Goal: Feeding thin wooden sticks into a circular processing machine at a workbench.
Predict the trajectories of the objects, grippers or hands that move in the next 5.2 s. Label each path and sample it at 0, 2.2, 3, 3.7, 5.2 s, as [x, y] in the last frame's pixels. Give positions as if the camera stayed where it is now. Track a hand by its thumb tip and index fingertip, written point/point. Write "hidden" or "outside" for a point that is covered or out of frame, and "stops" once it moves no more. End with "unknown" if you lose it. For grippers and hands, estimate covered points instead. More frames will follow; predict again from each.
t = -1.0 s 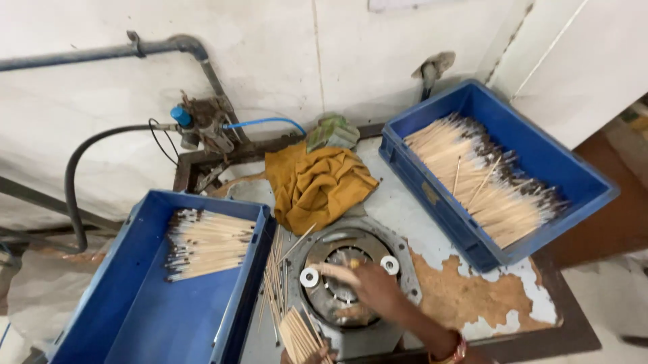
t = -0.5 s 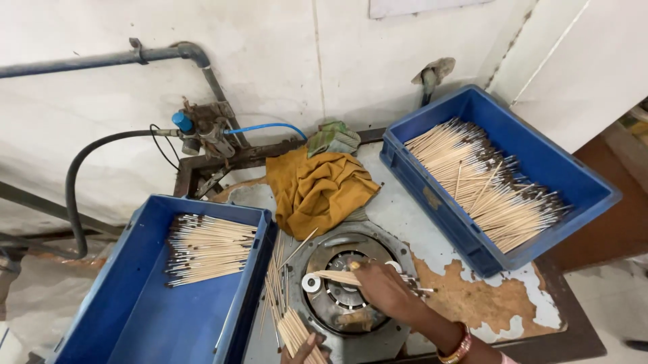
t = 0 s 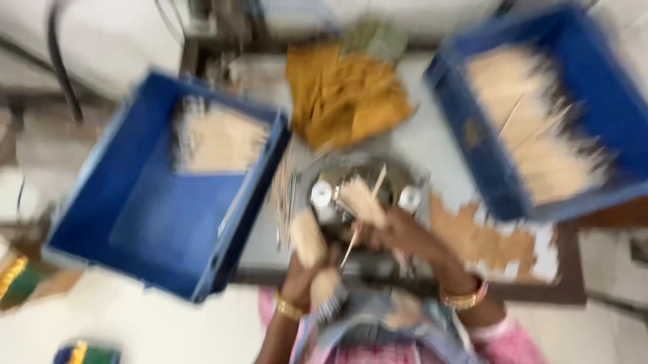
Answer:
large bundle of thin wooden sticks: [317, 265] [314, 281] [203, 172] [214, 153] [201, 213]
small bunch of thin wooden sticks: [375, 220] [534, 163] hidden hidden hidden
left hand: [327, 259]/[325, 245] [324, 265]/[317, 253] [229, 171]/[209, 154] [244, 144]/[240, 137] [209, 210]/[197, 202]
right hand: [360, 225]/[362, 229] [525, 125]/[525, 119] [535, 131]/[544, 110] [556, 155]/[562, 159] [547, 151]/[552, 157]

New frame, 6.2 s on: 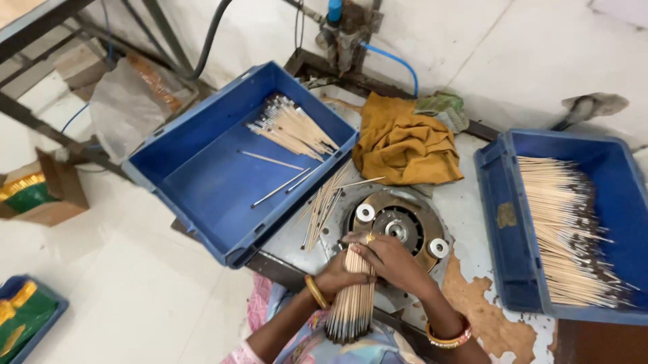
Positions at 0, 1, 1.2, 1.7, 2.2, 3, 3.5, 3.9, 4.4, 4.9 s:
large bundle of thin wooden sticks: [354, 290] [330, 280] [332, 285] [333, 274] [337, 278] [325, 277] [332, 274] [333, 278] [328, 259] [333, 277]
small bunch of thin wooden sticks: hidden [411, 237] [407, 235] [422, 231] [417, 241] [408, 230] [423, 230] [406, 235] [444, 249] [412, 236]
left hand: [370, 278]/[373, 262] [340, 264]/[336, 250] [343, 268]/[337, 252] [350, 263]/[346, 249] [354, 266]/[349, 246] [342, 266]/[334, 250] [349, 251]/[343, 245] [346, 266]/[341, 251] [345, 248]/[340, 237] [345, 268]/[340, 251]
right hand: [353, 250]/[347, 239] [404, 229]/[403, 234] [401, 232]/[400, 234] [420, 245]/[409, 236] [396, 241]/[392, 241] [396, 232]/[394, 229] [426, 238]/[424, 229] [400, 237]/[396, 236] [424, 248]/[421, 242] [400, 239]/[398, 237]

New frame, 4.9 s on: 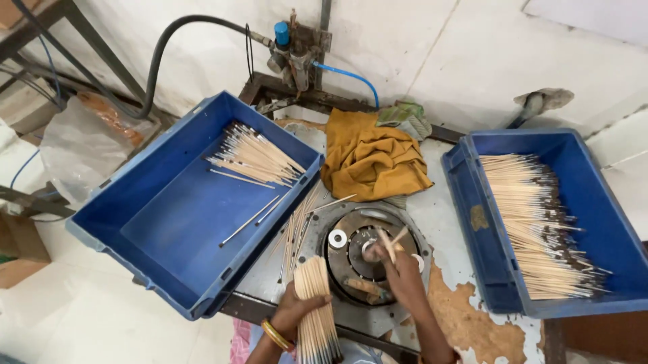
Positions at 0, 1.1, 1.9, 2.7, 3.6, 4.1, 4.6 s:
large bundle of thin wooden sticks: [316, 310] [321, 307] [311, 287] [312, 319] [318, 306] [309, 308] [315, 301]
small bunch of thin wooden sticks: [392, 255] [372, 282] [435, 252] [380, 283] [361, 283] [382, 254] [395, 277]
left hand: [327, 299]/[321, 281] [341, 304]/[341, 277] [330, 278]/[324, 268] [331, 308]/[325, 281] [337, 300]/[335, 271] [315, 289]/[313, 279] [336, 296]/[332, 277]
right hand: [381, 259]/[378, 257] [373, 287]/[365, 278] [416, 262]/[407, 255] [375, 272]/[374, 271] [366, 280]/[365, 277] [381, 263]/[385, 257] [378, 281]/[376, 277]

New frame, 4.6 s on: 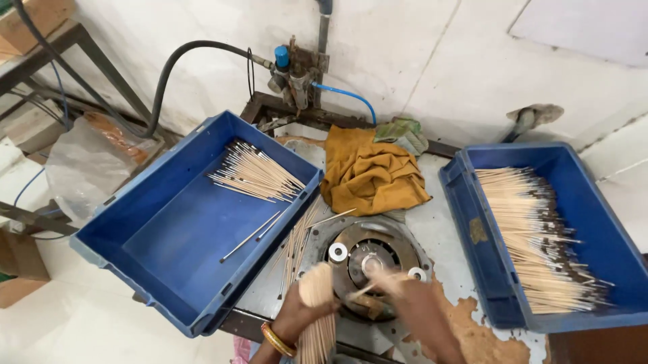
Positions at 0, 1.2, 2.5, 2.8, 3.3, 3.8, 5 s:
large bundle of thin wooden sticks: [317, 313] [312, 324] [327, 328] [320, 318] [312, 324] [314, 319] [317, 321]
small bunch of thin wooden sticks: [397, 288] [382, 270] [370, 316] [421, 271] [383, 273] [384, 267] [379, 283]
left hand: [338, 308]/[334, 289] [319, 304]/[315, 295] [349, 328]/[352, 303] [337, 309]/[333, 292] [328, 314]/[322, 292] [328, 313]/[322, 290] [334, 316]/[326, 289]
right hand: [380, 293]/[378, 288] [382, 276]/[386, 272] [358, 320]/[361, 307] [407, 279]/[403, 275] [375, 276]/[375, 272] [383, 272]/[386, 270] [373, 280]/[373, 277]

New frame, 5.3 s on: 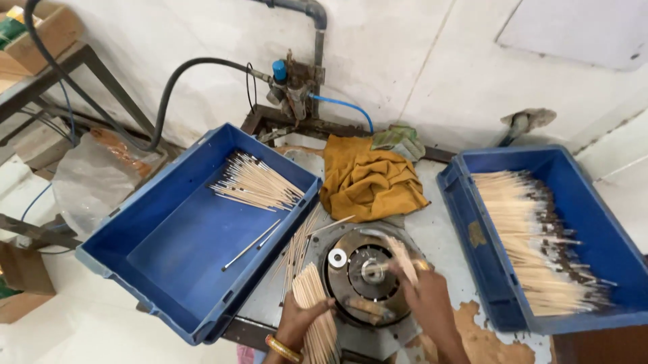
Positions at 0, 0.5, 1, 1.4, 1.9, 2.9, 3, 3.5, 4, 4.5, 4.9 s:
large bundle of thin wooden sticks: [315, 316] [318, 326] [322, 320] [315, 323] [314, 325] [316, 324] [323, 320] [323, 322] [320, 325] [319, 324] [304, 332]
small bunch of thin wooden sticks: [409, 271] [382, 277] [388, 272] [381, 283] [387, 275] [380, 275] [384, 271] [388, 272] [367, 303] [398, 297] [379, 280]
left hand: [333, 307]/[325, 290] [332, 318]/[323, 295] [334, 314]/[328, 296] [332, 318]/[325, 298] [323, 305]/[318, 291] [329, 315]/[323, 301] [335, 315]/[327, 298] [333, 307]/[325, 296] [337, 321]/[329, 297] [338, 317]/[334, 303] [313, 322]/[310, 311]
right hand: [388, 285]/[384, 280] [377, 282]/[376, 275] [385, 274]/[389, 273] [375, 285]/[372, 279] [386, 277]/[387, 271] [381, 277]/[384, 272] [380, 280]/[383, 276] [392, 278]/[393, 272] [364, 300]/[362, 297] [380, 307]/[390, 299] [378, 281]/[379, 277]

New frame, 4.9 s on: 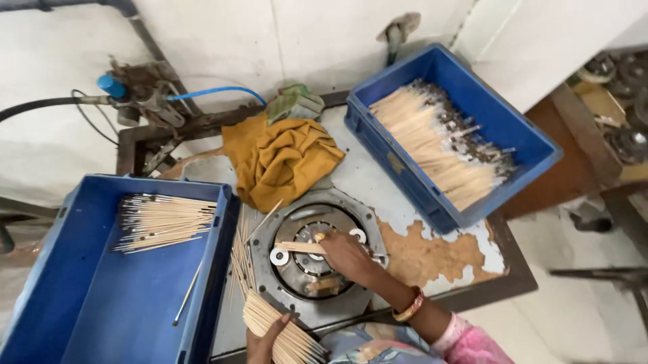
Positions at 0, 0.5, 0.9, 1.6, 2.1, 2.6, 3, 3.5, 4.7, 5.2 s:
small bunch of thin wooden sticks: [326, 250] [320, 285] [327, 250] [328, 248] [314, 283] [324, 250] [317, 275] [327, 250] [453, 178] hidden
left hand: [285, 319]/[279, 310] [291, 314]/[283, 298] [276, 315]/[268, 306] [285, 312]/[278, 300] [298, 317]/[288, 301] [274, 307]/[272, 299] [296, 309]/[284, 292] [278, 306]/[276, 297] [286, 318]/[283, 311] [306, 325]/[295, 307]
right hand: [326, 251]/[325, 246] [319, 291]/[313, 277] [325, 252]/[325, 247] [329, 250]/[331, 246] [316, 285]/[303, 268] [327, 252]/[328, 249] [313, 281]/[311, 268] [325, 248]/[323, 244] [437, 174]/[436, 160] [363, 244]/[358, 234]

